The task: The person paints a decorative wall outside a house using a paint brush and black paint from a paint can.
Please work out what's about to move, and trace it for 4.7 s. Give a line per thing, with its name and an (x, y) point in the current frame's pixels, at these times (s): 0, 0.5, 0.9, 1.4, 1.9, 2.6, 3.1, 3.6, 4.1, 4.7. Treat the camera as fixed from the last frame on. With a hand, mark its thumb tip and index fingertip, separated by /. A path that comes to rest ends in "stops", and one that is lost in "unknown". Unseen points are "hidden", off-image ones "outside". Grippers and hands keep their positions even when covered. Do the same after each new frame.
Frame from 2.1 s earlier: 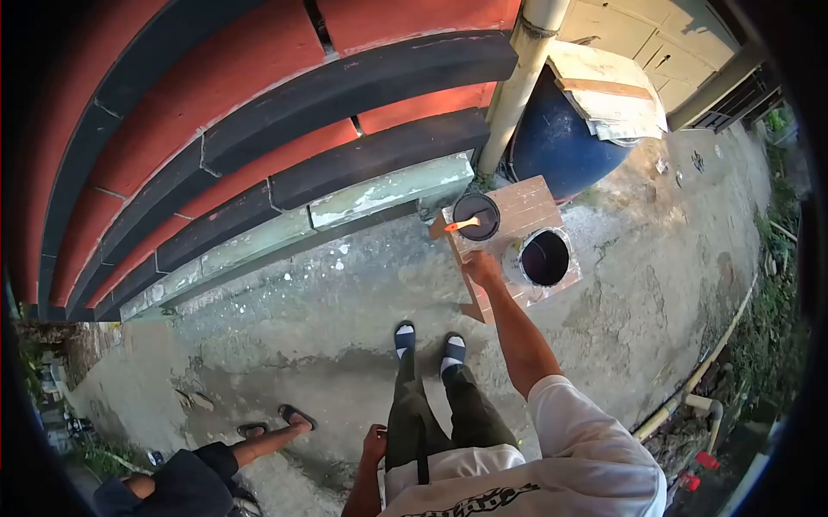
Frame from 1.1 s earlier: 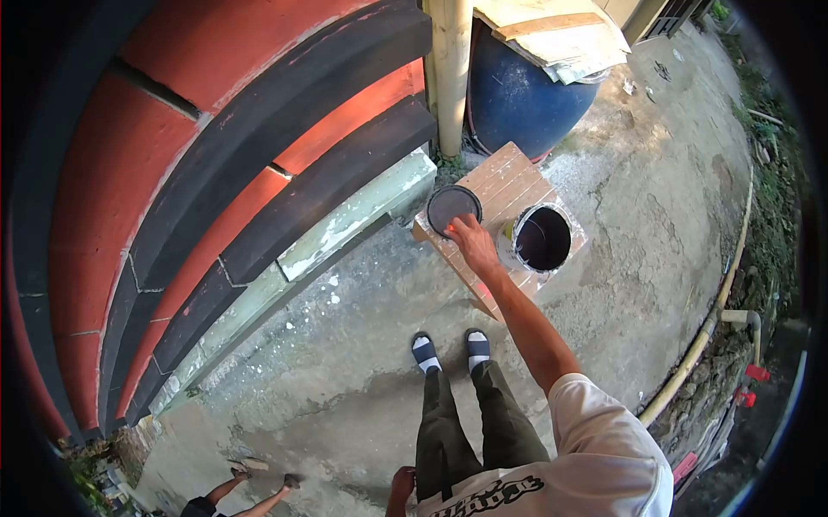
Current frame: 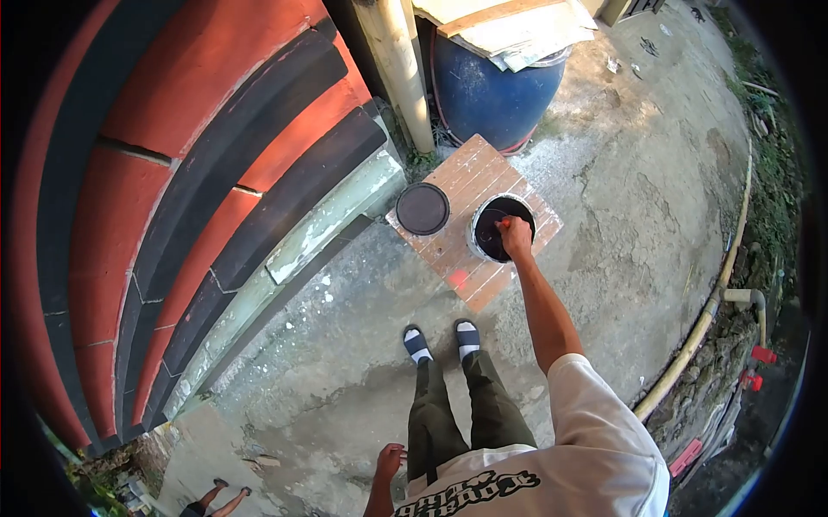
paint brush with orange handle: (501, 226) (503, 223) (547, 239) (464, 169) hidden (30, 324) hidden hidden hidden (78, 100)
left hand: (399, 448)/(404, 446) (405, 446)/(411, 442) (396, 431)/(400, 427) (380, 425)/(383, 421) (355, 433)/(362, 429) (320, 407)/(325, 404) (315, 409)/(320, 407) (332, 401)/(337, 397) (353, 398)/(359, 395) (354, 396)/(360, 394)
right hand: (497, 223)/(504, 220) (502, 219)/(509, 217) (578, 244)/(561, 241) (515, 177)/(500, 169) (37, 300)/(29, 276) (44, 327)/(36, 316) unknown

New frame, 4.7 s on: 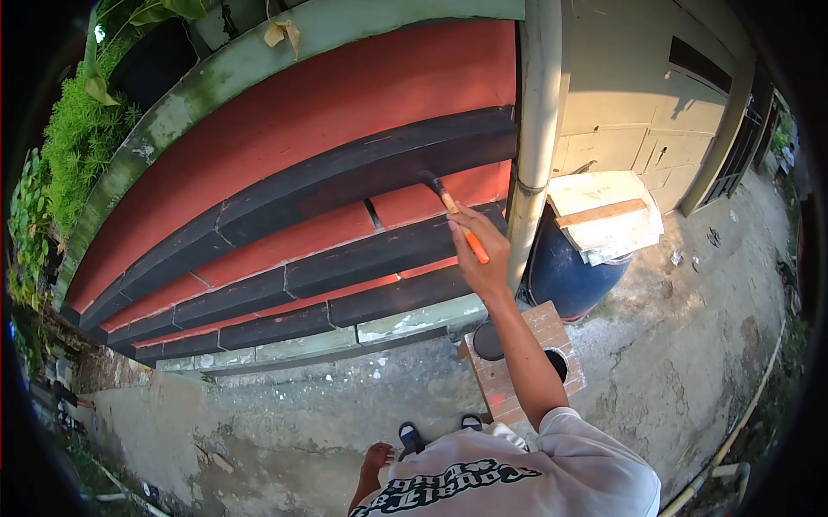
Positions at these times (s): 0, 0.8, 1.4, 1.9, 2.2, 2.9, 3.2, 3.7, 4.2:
paint brush with orange handle: (454, 213) (540, 175) (545, 178) (481, 201) (489, 198) (405, 218) (332, 232) (311, 236) (323, 230)
left hand: (388, 443)/(392, 444) (388, 444)/(392, 444) (388, 442)/(392, 442) (390, 447)/(393, 448) (390, 448)/(393, 449) (360, 455)/(365, 457) (352, 453)/(356, 453) (339, 444)/(344, 445) (332, 452)/(336, 453)
right hand: (456, 226)/(455, 216) (535, 186)/(536, 175) (542, 186)/(543, 178) (483, 213)/(483, 204) (485, 204)/(485, 195) (402, 224)/(402, 216) (332, 242)/(332, 232) (310, 243)/(310, 234) (321, 239)/(320, 228)

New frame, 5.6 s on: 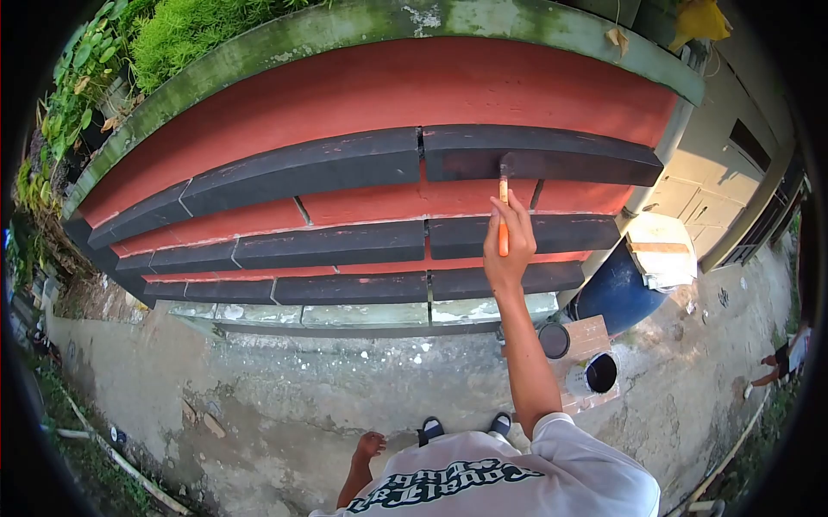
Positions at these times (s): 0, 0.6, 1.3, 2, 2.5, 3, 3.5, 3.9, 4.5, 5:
paint brush with orange handle: (503, 202) (494, 209) (461, 191) (528, 198) (645, 198) (643, 196) (639, 196) (677, 203) (675, 212) (601, 205)
left hand: (381, 435)/(384, 435) (378, 442)/(380, 442) (379, 444)/(381, 444) (392, 438)/(394, 439) (420, 435)/(423, 437) (441, 425)/(443, 427) (457, 425)/(460, 426) (463, 425)/(464, 425) (462, 429)/(463, 431) (461, 438)/(463, 439)
right hand: (499, 212)/(499, 199) (488, 219)/(487, 206) (457, 202)/(455, 191) (524, 207)/(523, 195) (637, 200)/(637, 192) (643, 202)/(641, 194) (639, 205)/(638, 197) (675, 208)/(675, 201) (672, 216)/(672, 210) (601, 216)/(599, 207)

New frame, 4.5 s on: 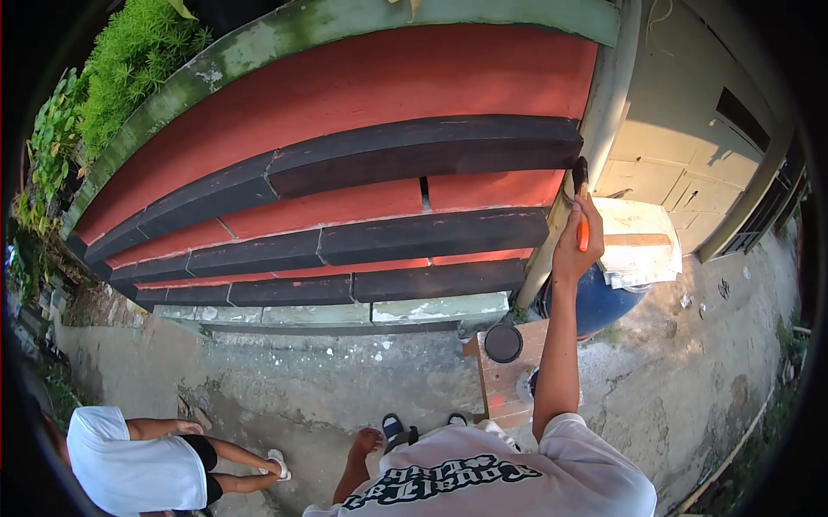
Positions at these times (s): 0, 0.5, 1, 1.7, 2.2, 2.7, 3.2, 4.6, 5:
paint brush with orange handle: (583, 200) (429, 206) (438, 207) (404, 207) (311, 218) (261, 234) (361, 215) (465, 196) (410, 194)
left hand: (378, 431)/(381, 432) (379, 439)/(383, 440) (370, 438)/(374, 439) (344, 445)/(348, 446) (328, 443)/(332, 444) (316, 436)/(321, 437) (313, 436)/(317, 437) (337, 428)/(342, 430) (349, 428)/(353, 429)
right hand: (579, 207)/(579, 198) (430, 220)/(427, 209) (435, 217)/(432, 205) (397, 215)/(398, 203) (311, 227)/(308, 219) (263, 245)/(259, 236) (356, 223)/(356, 210) (462, 204)/(462, 194) (408, 208)/(407, 196)

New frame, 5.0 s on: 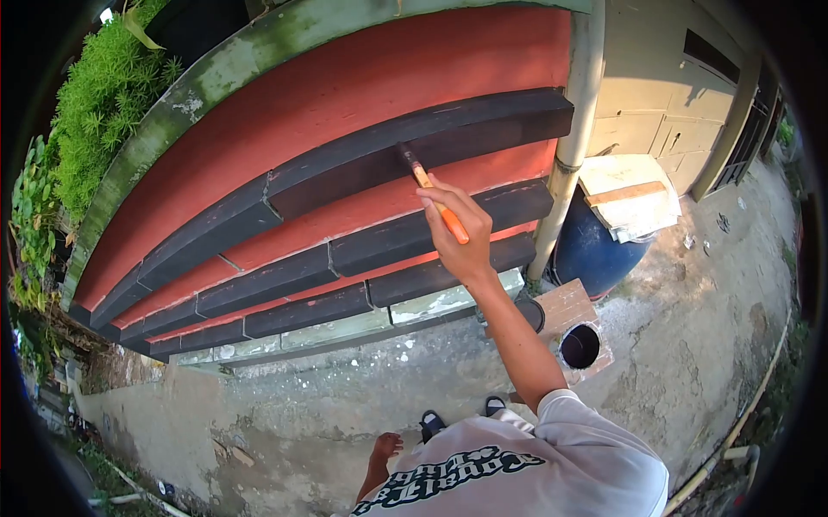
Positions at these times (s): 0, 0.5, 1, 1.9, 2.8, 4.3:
paint brush with orange handle: (428, 187) (568, 150) (596, 161) (585, 143) (490, 182) (356, 212)
left hand: (396, 434)/(400, 435) (414, 430)/(419, 431) (422, 420)/(425, 421) (425, 422)/(428, 423) (426, 428)/(430, 428) (394, 464)/(398, 463)
right hand: (429, 202)/(426, 190) (565, 157)/(564, 147) (595, 167)/(593, 159) (582, 152)/(581, 142) (487, 194)/(486, 182) (356, 223)/(349, 212)

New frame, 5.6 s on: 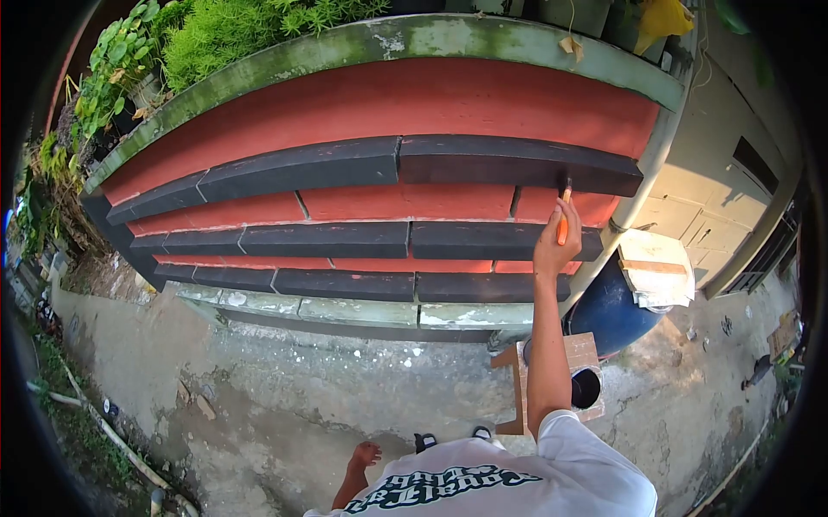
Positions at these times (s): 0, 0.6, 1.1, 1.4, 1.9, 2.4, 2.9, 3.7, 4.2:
paint brush with orange handle: (565, 207) (458, 185) (418, 188) (462, 193) (409, 214) (570, 211) (534, 196) (605, 202) (620, 206)
left hand: (378, 445)/(380, 446) (378, 452)/(381, 453) (376, 450)/(379, 451) (373, 455)/(377, 457) (378, 451)/(382, 451) (384, 448)/(386, 450) (408, 434)/(409, 435) (426, 428)/(428, 430) (433, 430)/(436, 432)
right hand: (556, 209)/(556, 200) (457, 193)/(454, 183) (416, 199)/(414, 188) (460, 198)/(457, 190) (408, 221)/(404, 212) (565, 214)/(565, 205) (532, 203)/(532, 195) (605, 209)/(605, 202) (618, 213)/(618, 205)

